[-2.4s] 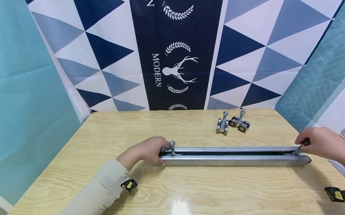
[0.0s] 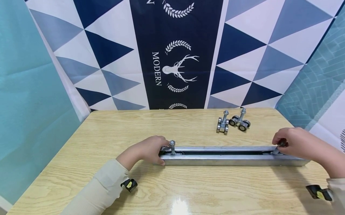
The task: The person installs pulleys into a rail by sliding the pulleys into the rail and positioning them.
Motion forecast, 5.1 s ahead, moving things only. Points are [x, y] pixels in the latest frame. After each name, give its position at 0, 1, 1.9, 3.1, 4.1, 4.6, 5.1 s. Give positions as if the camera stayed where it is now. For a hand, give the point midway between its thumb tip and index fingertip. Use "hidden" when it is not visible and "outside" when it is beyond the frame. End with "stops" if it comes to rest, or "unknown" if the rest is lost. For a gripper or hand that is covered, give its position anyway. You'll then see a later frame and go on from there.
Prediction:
metal four-wheel pulley with bolt: [275, 152] [274, 152] [272, 152] [265, 152] [255, 152] [251, 152] [247, 152]
right hand: [282, 148] [281, 147] [279, 148] [271, 148] [261, 147] [257, 147] [253, 147]

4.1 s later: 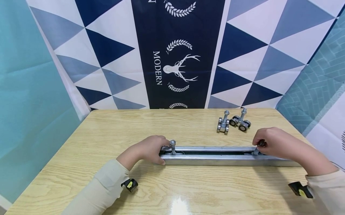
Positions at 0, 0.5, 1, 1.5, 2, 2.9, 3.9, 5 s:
metal four-wheel pulley with bolt: [256, 152] [251, 152] [247, 152] [244, 152] [240, 152] [228, 153] [218, 153] [208, 153]
right hand: [261, 147] [257, 147] [253, 147] [249, 148] [246, 150] [234, 150] [223, 150] [213, 150]

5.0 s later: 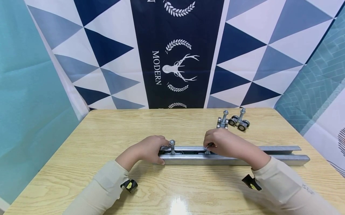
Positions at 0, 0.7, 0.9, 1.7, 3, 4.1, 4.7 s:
metal four-wheel pulley with bolt: [223, 124] [223, 124] [223, 124] [223, 124] [223, 129] [239, 134] [256, 133]
right hand: [212, 150] [212, 150] [213, 148] [226, 125] [230, 120] [247, 125] [264, 124]

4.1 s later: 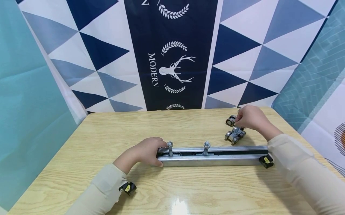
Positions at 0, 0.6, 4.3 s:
metal four-wheel pulley with bolt: [236, 134] [252, 133] hidden
right hand: [243, 125] [261, 123] unknown

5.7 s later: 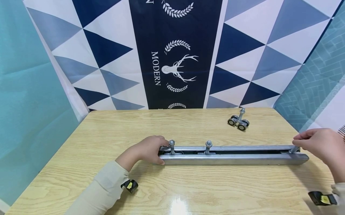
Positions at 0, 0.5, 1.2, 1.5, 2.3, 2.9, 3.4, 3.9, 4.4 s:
metal four-wheel pulley with bolt: [293, 151] [288, 152] [282, 151] [278, 151] [271, 151] [266, 151] [262, 151] [256, 152] [252, 152]
right hand: [303, 144] [297, 144] [290, 144] [286, 144] [278, 144] [273, 144] [268, 144] [263, 144] [258, 145]

